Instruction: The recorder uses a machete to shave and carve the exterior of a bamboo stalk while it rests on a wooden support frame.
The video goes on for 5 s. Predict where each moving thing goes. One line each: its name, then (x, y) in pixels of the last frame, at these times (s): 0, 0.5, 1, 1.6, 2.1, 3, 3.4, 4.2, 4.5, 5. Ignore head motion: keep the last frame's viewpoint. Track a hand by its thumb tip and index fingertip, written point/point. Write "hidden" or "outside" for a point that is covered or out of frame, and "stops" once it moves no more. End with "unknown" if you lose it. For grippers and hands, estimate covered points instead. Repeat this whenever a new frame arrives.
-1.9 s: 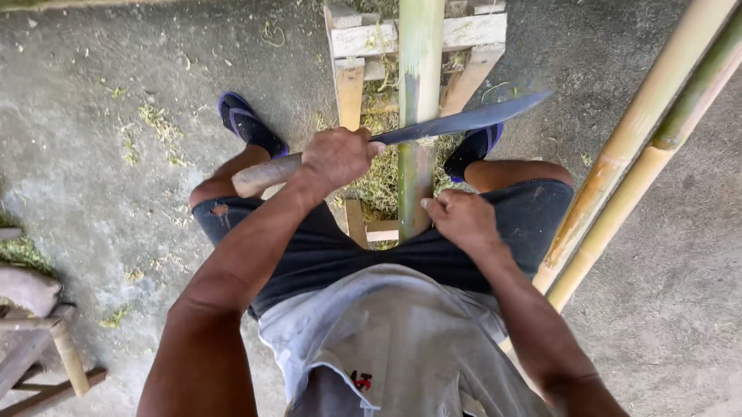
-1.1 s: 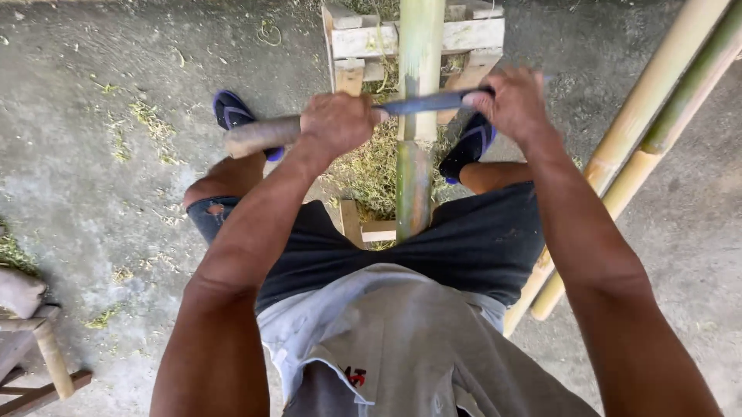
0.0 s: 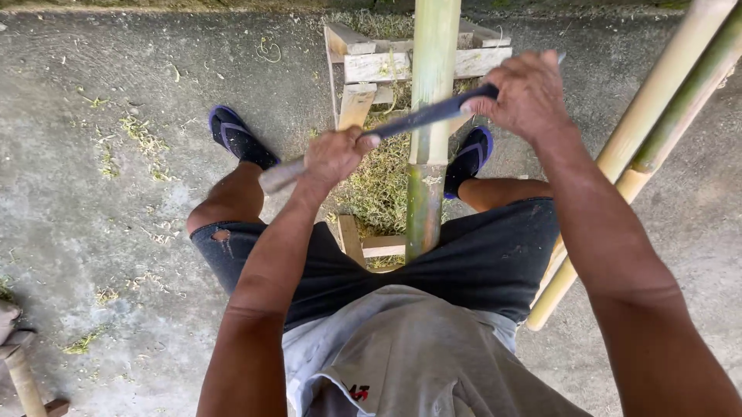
machete with wooden handle: (408, 123) (406, 114) (408, 129) (403, 163) (405, 86) (396, 157) (401, 101) (401, 146) (401, 151) (400, 162)
left hand: (379, 141)/(360, 153) (381, 126)/(356, 131) (385, 141)/(360, 146) (378, 171)/(352, 181) (383, 98)/(360, 100) (369, 164)/(346, 170) (373, 123)/(350, 128) (369, 166)/(348, 169) (370, 163)/(352, 163) (368, 171)/(353, 167)
right hand: (466, 111)/(491, 96) (473, 114)/(503, 96) (466, 122)/(498, 109) (461, 161)/(491, 149) (469, 84)/(499, 61) (451, 155)/(481, 143) (461, 104)/(484, 79) (448, 148)/(476, 131) (456, 152)/(480, 140) (453, 161)/(475, 147)

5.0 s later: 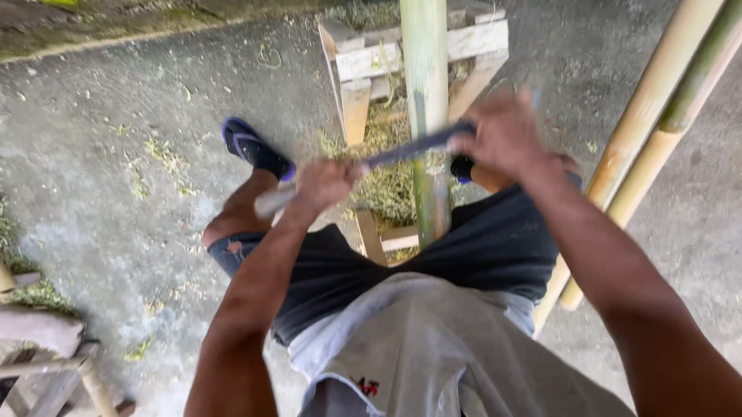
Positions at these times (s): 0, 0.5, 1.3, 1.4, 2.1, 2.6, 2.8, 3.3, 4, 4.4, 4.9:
machete with wooden handle: (394, 154) (391, 165) (393, 157) (392, 144) (389, 110) (391, 112) (395, 92) (398, 106) (392, 90) (394, 103) (395, 94)
partly shaved green bamboo stalk: (428, 120) (428, 120) (428, 120) (428, 120) (428, 120) (428, 120) (424, 120) (411, 109) (410, 102) (431, 112) (431, 112)
left hand: (364, 167)/(349, 164) (373, 164)/(348, 174) (385, 152)/(357, 160) (383, 150)/(354, 161) (366, 131)/(344, 141) (365, 141)/(349, 148) (366, 121)/(351, 130) (365, 131)/(350, 142) (359, 128)/(342, 139) (368, 126)/(351, 141) (370, 117)/(351, 131)
right hand: (447, 147)/(469, 130) (454, 158)/(467, 149) (455, 148)/(470, 137) (457, 143)/(472, 134) (445, 95)/(471, 78) (409, 197)/(455, 153) (403, 213)/(456, 169) (399, 211)/(434, 163) (400, 204)/(422, 160) (411, 184)/(430, 164) (463, 63)/(467, 42)

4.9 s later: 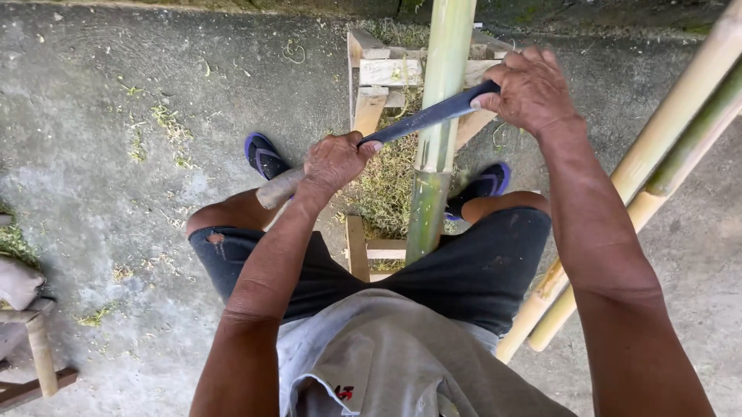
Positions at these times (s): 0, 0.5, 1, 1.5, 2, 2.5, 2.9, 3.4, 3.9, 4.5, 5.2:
machete with wooden handle: (406, 125) (399, 104) (395, 138) (399, 134) (388, 173) (399, 128) (394, 174) (416, 108) (419, 94) (418, 100) (418, 140)
left hand: (378, 143)/(358, 150) (376, 114)/(351, 118) (378, 150)/(353, 151) (374, 152)/(346, 158) (366, 181)/(339, 181) (375, 139)/(348, 143) (375, 180)/(348, 183) (390, 121)/(362, 128) (389, 113)/(360, 120) (392, 116)/(364, 122) (390, 155)/(363, 159)
right hand: (475, 110)/(483, 90) (474, 103)/(501, 79) (467, 141)/(497, 128) (470, 134)/(489, 124) (459, 176)/(479, 162) (474, 129)/(498, 111) (467, 175)/(491, 163) (493, 106)/(516, 90) (495, 99)/(518, 85) (492, 101)/(516, 87) (489, 141)/(510, 127)

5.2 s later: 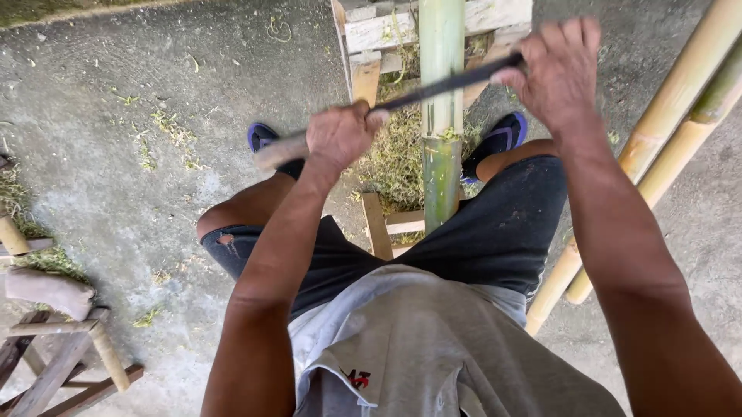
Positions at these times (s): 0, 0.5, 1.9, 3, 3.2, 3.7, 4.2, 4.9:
machete with wooden handle: (417, 95) (397, 71) (393, 124) (385, 68) (382, 96) (380, 95) (383, 99) (379, 39)
left hand: (389, 116)/(363, 127) (376, 88)/(349, 94) (373, 132)/(347, 138) (354, 90)/(327, 100) (357, 113)/(331, 126) (355, 119)/(329, 126) (355, 119)/(328, 132) (352, 66)/(323, 79)
right hand: (496, 81)/(518, 61) (477, 62)/(501, 32) (462, 113)/(481, 85) (456, 57)/(483, 28) (453, 81)/(480, 54) (457, 86)/(478, 60) (458, 81)/(481, 57) (457, 18)/(476, 10)

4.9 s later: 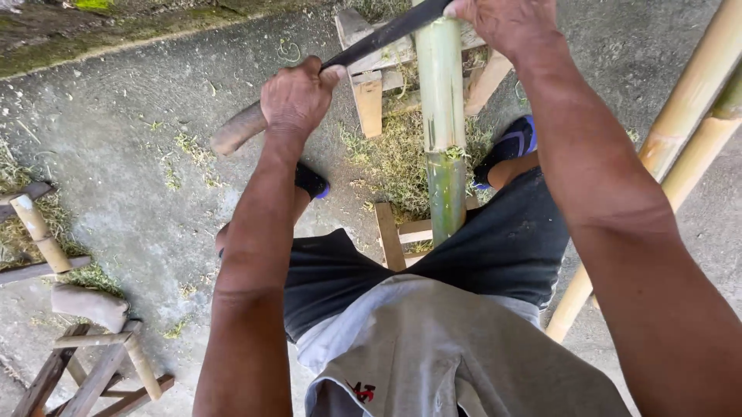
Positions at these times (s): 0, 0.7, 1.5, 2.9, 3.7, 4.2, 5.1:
machete with wooden handle: (369, 45) (364, 68) (364, 76) (372, 122) (366, 126) (360, 102) (362, 152)
left hand: (343, 74)/(318, 89) (337, 94)/(310, 100) (340, 100)/(312, 108) (348, 144)/(324, 155) (348, 143)/(324, 152) (336, 124)/(309, 135) (338, 169)/(314, 171)
right hand: (445, 17)/(467, 6) (436, 47)/(454, 30) (436, 41)/(449, 25) (442, 94)/(465, 72) (443, 100)/(462, 84) (436, 76)/(452, 50) (443, 131)/(458, 107)

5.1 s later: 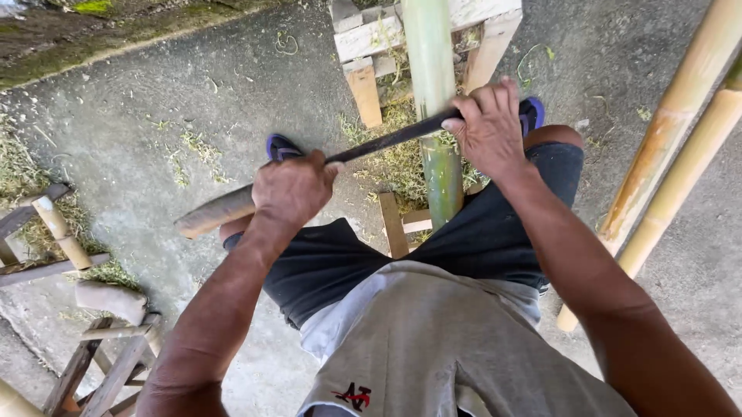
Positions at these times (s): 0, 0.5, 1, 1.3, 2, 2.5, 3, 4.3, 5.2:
machete with wooden handle: (362, 149) (362, 134) (356, 120) (372, 128) (393, 153) (412, 139) (409, 117) (415, 135) (393, 116)
partly shaved green bamboo stalk: (436, 108) (436, 108) (436, 108) (427, 137) (425, 135) (424, 143) (418, 138) (428, 141) (431, 141)
left hand: (338, 166)/(315, 169) (338, 156)/(314, 166) (337, 131)/(313, 138) (357, 145)/(336, 154) (376, 166)/(354, 173) (385, 150)/(362, 153) (385, 141)/(369, 150) (397, 158)/(377, 162) (384, 143)/(366, 159)
right hand: (442, 126)/(455, 101) (432, 102)/(450, 80) (442, 71)/(454, 65) (427, 188)/(475, 165) (414, 208)/(446, 188) (416, 207)/(442, 191) (416, 208)/(440, 195) (423, 206)/(446, 187) (422, 208)/(449, 190)

